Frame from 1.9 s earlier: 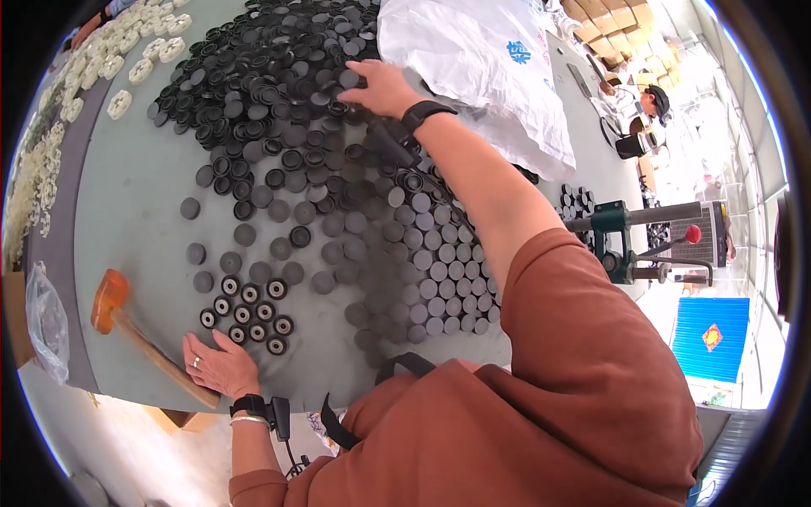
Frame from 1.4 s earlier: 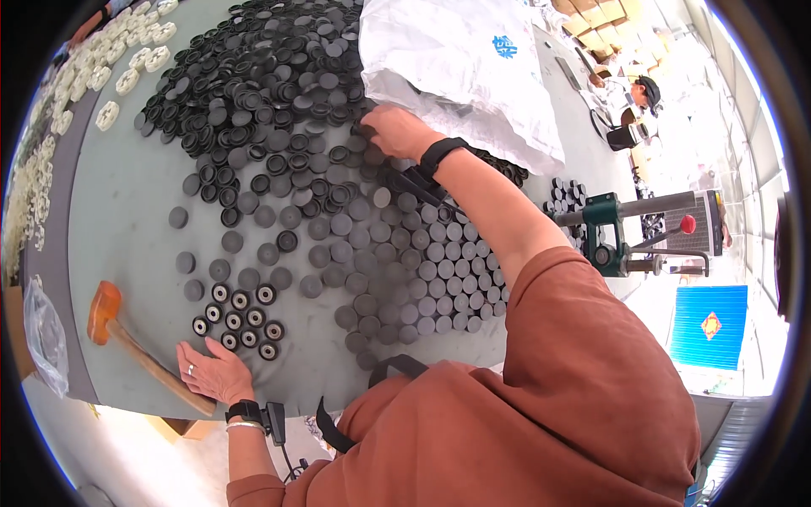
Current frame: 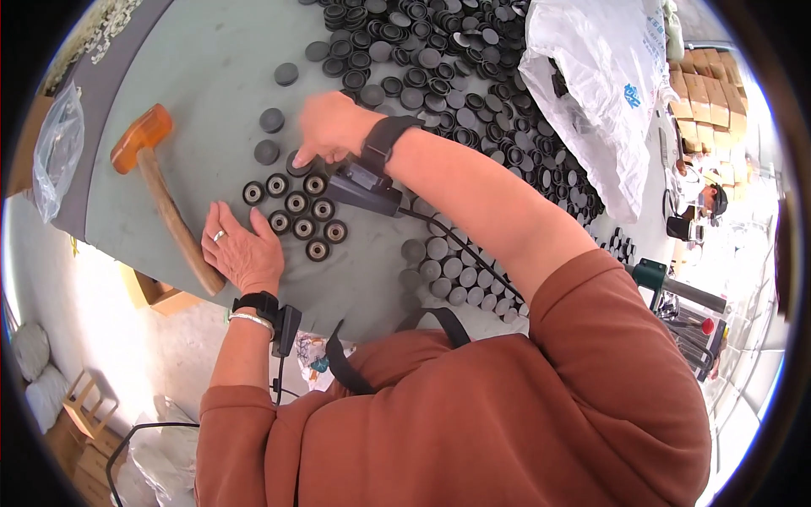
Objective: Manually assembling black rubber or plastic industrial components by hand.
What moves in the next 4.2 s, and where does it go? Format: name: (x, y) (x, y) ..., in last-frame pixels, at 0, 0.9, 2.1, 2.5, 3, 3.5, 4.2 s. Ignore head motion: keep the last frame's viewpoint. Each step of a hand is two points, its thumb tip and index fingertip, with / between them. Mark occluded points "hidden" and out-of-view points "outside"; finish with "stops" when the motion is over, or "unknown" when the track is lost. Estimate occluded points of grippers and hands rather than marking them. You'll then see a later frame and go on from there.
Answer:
black round cap: hidden hidden (340, 192) (339, 190) (336, 186) (335, 188) (317, 192)
right hand: (305, 167)/(325, 156) (489, 76)/(491, 74) (353, 195)/(357, 184) (345, 190)/(355, 185) (342, 192)/(360, 188) (342, 192)/(360, 184) (487, 88)/(483, 84)

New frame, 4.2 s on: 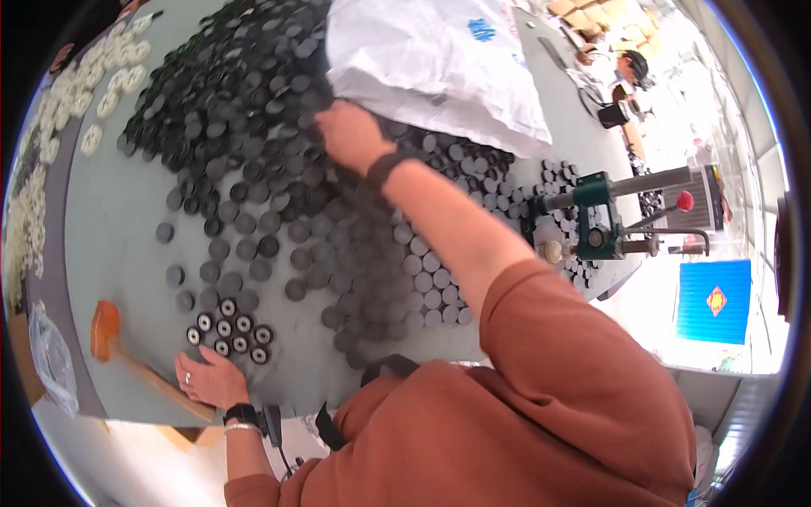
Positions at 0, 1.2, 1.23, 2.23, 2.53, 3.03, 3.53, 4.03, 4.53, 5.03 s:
white woven sack: (433, 61) (433, 61) (433, 61) (433, 61) (433, 61) (433, 61) (433, 61) (433, 61) (444, 47) (443, 63)
black round cap: (317, 124) (229, 307) stops
right hand: (326, 128)/(323, 126) (233, 299)/(238, 288) (234, 301)/(239, 289) (339, 129)/(339, 134) (389, 110)/(384, 103) (318, 86)/(336, 80) (285, 226)/(279, 198) (337, 114)/(347, 114) (450, 39)/(462, 31) (417, 94)/(417, 94)

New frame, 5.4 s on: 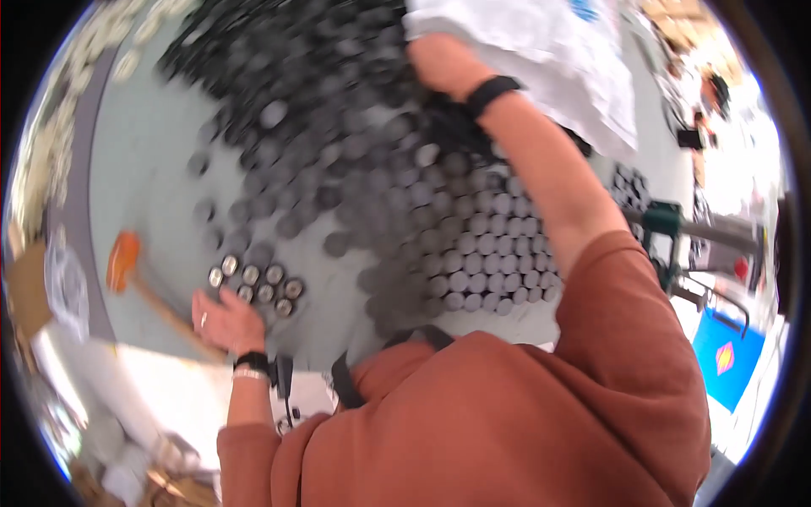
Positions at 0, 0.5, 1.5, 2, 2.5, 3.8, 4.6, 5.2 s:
left hand: (222, 294)/(197, 296) (227, 287)/(201, 289) (242, 279)/(227, 266) (241, 280)/(225, 268) (261, 261)/(243, 242) unknown
right hand: (411, 64)/(411, 64) (232, 269)/(230, 260) (234, 254)/(244, 247) (234, 259)/(245, 250) (547, 127)/(479, 135) outside outside outside

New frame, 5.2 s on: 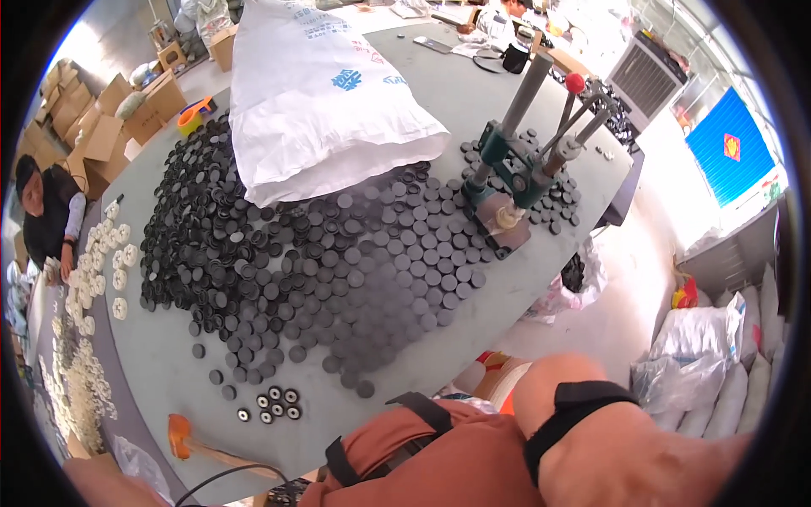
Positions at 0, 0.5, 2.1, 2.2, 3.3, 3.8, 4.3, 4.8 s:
white woven sack: (324, 110) (324, 110) (339, 119) (339, 119) (332, 143) (315, 145) stops
left hand: (63, 377)/(88, 312) (84, 406)/(98, 336) (272, 200)/(261, 192) (276, 198)/(264, 190) (253, 146)/(255, 144) (200, 155)/(203, 142) (245, 442)/(248, 439) (260, 438)/(245, 441)
right hand: outside outside (393, 161)/(386, 167) (391, 160)/(384, 165) (374, 247)/(366, 198) (235, 241)/(232, 230) (270, 195)/(265, 180) (229, 284)/(220, 249)

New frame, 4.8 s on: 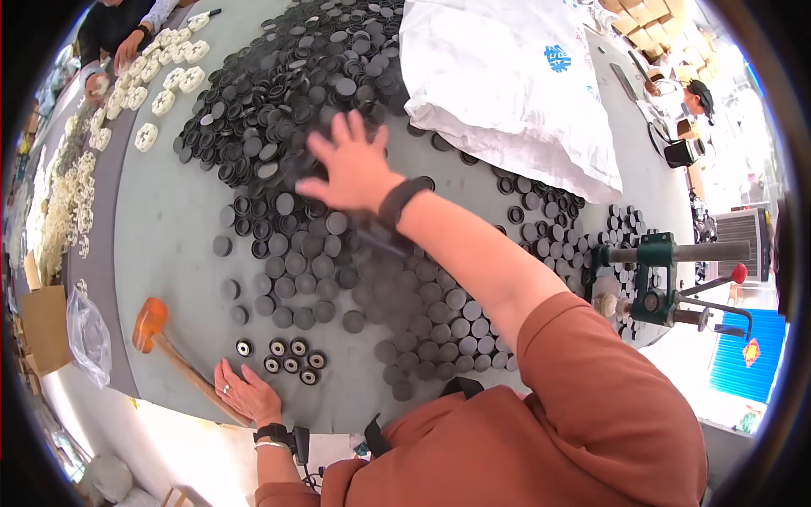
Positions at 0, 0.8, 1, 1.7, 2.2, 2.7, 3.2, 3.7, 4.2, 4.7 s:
black round cap: hidden hidden hidden hidden (337, 179) (389, 239) (390, 217) hidden hidden hidden
black round cap: hidden hidden hidden hidden hidden hidden hidden (409, 190) (404, 192) (314, 342)
right hand: (307, 187)/(317, 137) (475, 181)/(486, 165) (444, 237)/(464, 202) (471, 165)/(467, 165) (344, 172)/(351, 156) (398, 224)/(383, 231) (399, 218)/(387, 207) (418, 196)/(418, 174) (415, 184)/(408, 195) (327, 348)/(318, 328)

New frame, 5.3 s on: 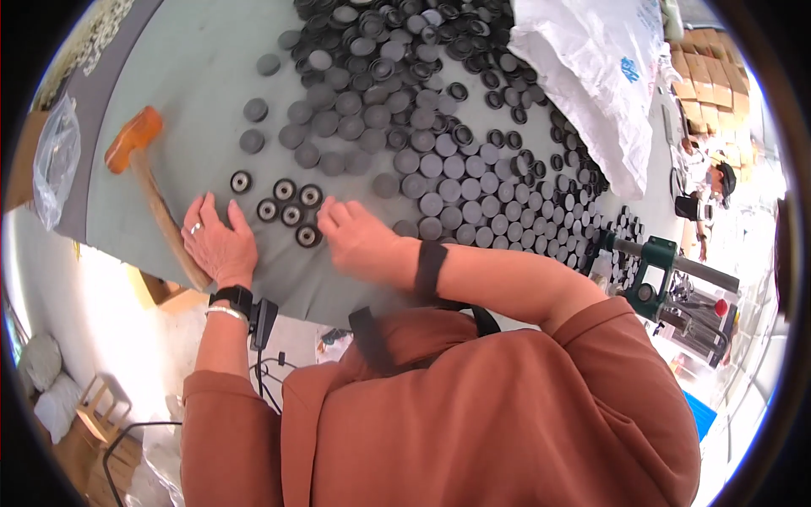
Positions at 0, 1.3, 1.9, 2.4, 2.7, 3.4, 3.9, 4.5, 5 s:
white woven sack: (592, 79) (592, 79) (592, 79) (592, 79) (592, 79) (592, 79) (592, 79) (608, 58) (590, 61)
black round cap: (326, 215) hidden hidden hidden (361, 231) stops
black round cap: hidden (280, 195) (283, 191) (309, 195) (325, 197) stops
right hand: (342, 244)/(332, 224) (279, 195)/(282, 184) (284, 195)/(293, 182) (285, 196)/(282, 184) (345, 196)/(339, 183) outside/(445, 2) (505, 9)/(483, 18) (556, 19)/(538, 28) (479, 46)/(482, 43)

